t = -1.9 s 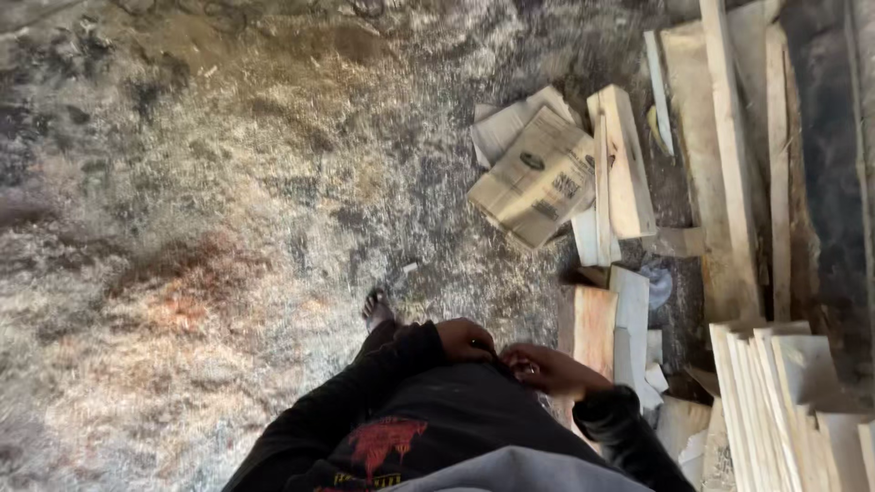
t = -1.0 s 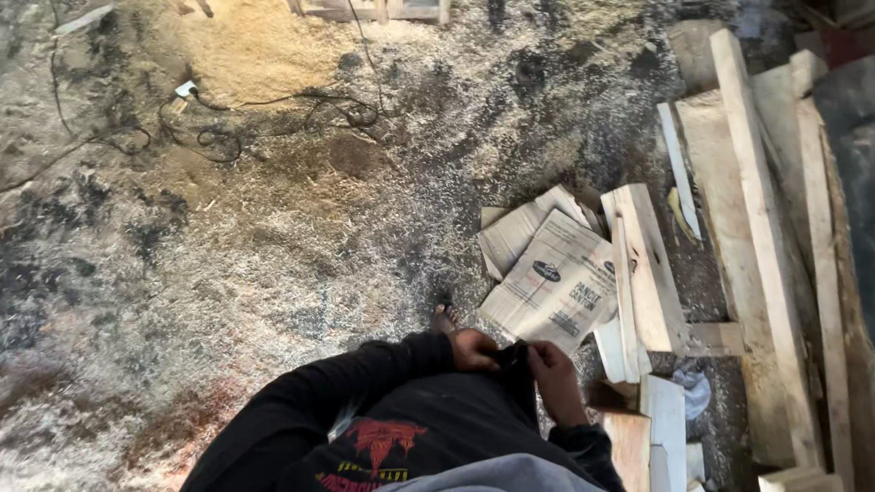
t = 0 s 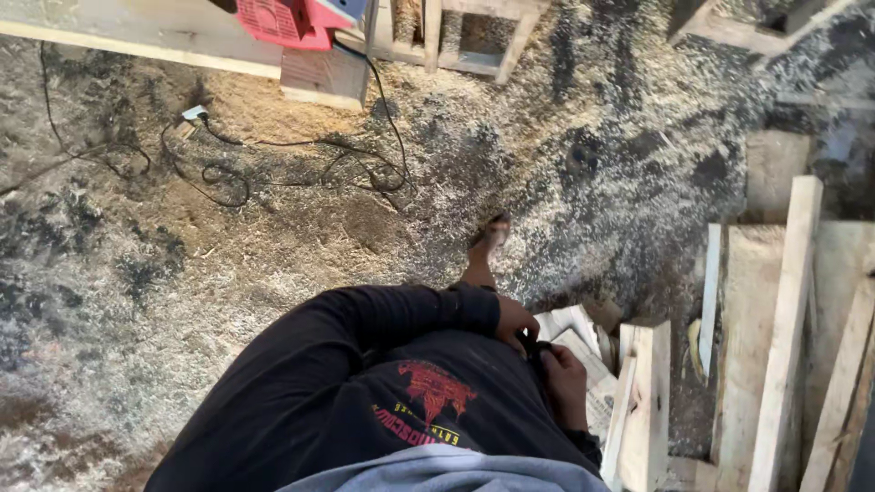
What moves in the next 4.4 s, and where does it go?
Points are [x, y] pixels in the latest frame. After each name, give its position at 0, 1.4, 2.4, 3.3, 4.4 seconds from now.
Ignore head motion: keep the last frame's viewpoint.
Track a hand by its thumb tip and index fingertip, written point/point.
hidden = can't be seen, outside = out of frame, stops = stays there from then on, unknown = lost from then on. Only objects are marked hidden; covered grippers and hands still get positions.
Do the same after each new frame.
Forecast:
left hand: [527, 364]/[537, 345] [505, 2]/[507, 14] [461, 28]/[457, 42] outside outside
right hand: [545, 352]/[541, 347] [525, 17]/[514, 20] outside outside outside

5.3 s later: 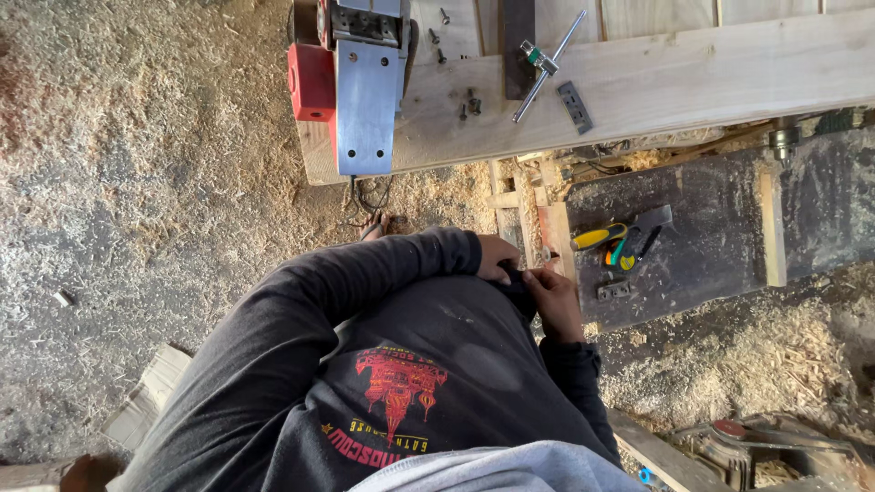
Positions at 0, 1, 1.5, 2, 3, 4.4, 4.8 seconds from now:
red and silver electric planer: [358, 68] [358, 68] [358, 68] [367, 79] [354, 22] [341, 46] [342, 55]
slotted metal blade plate: hidden [528, 275] [544, 271] [524, 217] [402, 63] [368, 67] [364, 62]
left hand: [513, 280]/[513, 269] [510, 257]/[499, 270] [480, 214]/[478, 209] [341, 42]/outside [325, 35]/outside [311, 42]/[305, 13] [333, 55]/[307, 15]
right hand: [525, 275]/[520, 277] [533, 282]/[539, 262] [566, 260]/[568, 258] [545, 220]/[544, 218] [440, 71]/[439, 66] [410, 78]/[412, 73] [395, 67]/[403, 58]

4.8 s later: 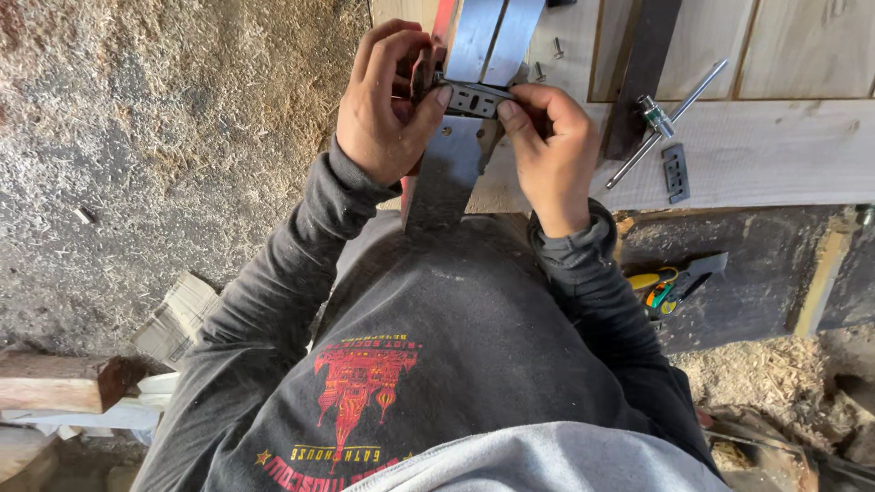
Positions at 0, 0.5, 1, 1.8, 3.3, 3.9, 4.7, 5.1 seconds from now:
red and silver electric planer: [462, 116] [461, 117] [464, 121] [463, 122] [466, 122] [473, 129] [475, 137] [476, 136]
left hand: [440, 90]/[418, 41] [430, 86]/[415, 38] [428, 85]/[411, 44] [418, 85]/[413, 40] [430, 100]/[415, 43] [437, 109]/[425, 47] [447, 114]/[435, 61] [448, 116]/[432, 58]
right hand: [507, 105]/[518, 94] [497, 99]/[530, 81] [544, 100]/[565, 86] [561, 152]/[574, 137] [484, 119]/[491, 98] [504, 122]/[490, 96] [487, 113]/[508, 108] [488, 124]/[503, 105]

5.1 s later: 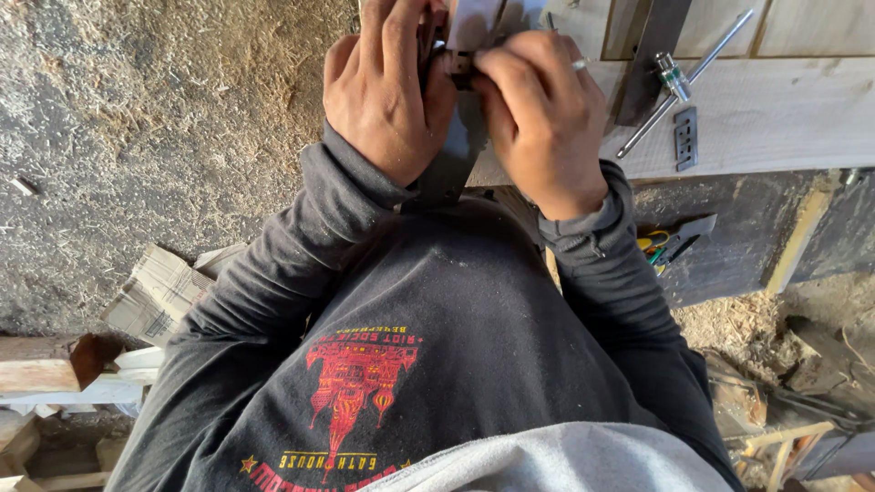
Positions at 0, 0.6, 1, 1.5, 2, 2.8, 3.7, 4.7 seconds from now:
red and silver electric planer: [462, 93] [462, 88] [463, 88] [449, 78] [441, 79] [441, 80] [438, 60] [441, 51]
slotted metal blade plate: [462, 64] [469, 62] [460, 59] [448, 54] [449, 55] [447, 49] hidden [440, 37]
left hand: [429, 69]/outside [427, 64]/outside [421, 59]/outside [414, 51]/outside [405, 52]/outside [403, 51]/outside [409, 28]/outside [406, 29]/outside
right hand: [476, 79]/[493, 58] [468, 67]/[499, 50] [466, 70]/[498, 55] [460, 67]/[488, 48] [451, 75]/[486, 60] [446, 65]/[482, 56] [441, 75]/[476, 55] [449, 51]/[477, 40]

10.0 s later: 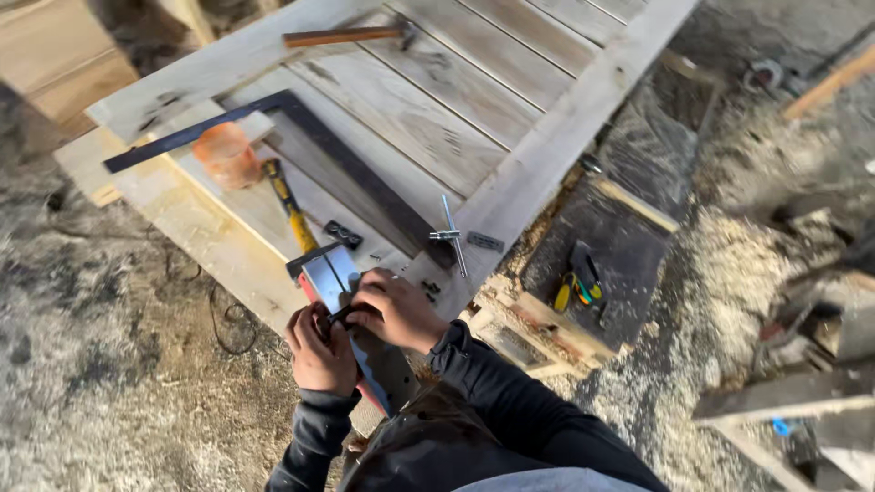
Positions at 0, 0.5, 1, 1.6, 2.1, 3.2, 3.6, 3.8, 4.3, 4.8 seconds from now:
small dark bolt: [366, 252] [366, 252] [366, 252] [366, 252] [366, 252] [366, 252] [373, 253] [373, 287] [358, 293] [351, 297]
right hand: [355, 317]/[359, 303] [348, 307]/[350, 301] [344, 306]/[351, 299] [348, 310]/[347, 302] [349, 308]/[349, 301] [402, 251]/[398, 246] [378, 259]/[378, 251] [385, 288]/[379, 279] [370, 304]/[365, 296] [358, 301]/[363, 295]

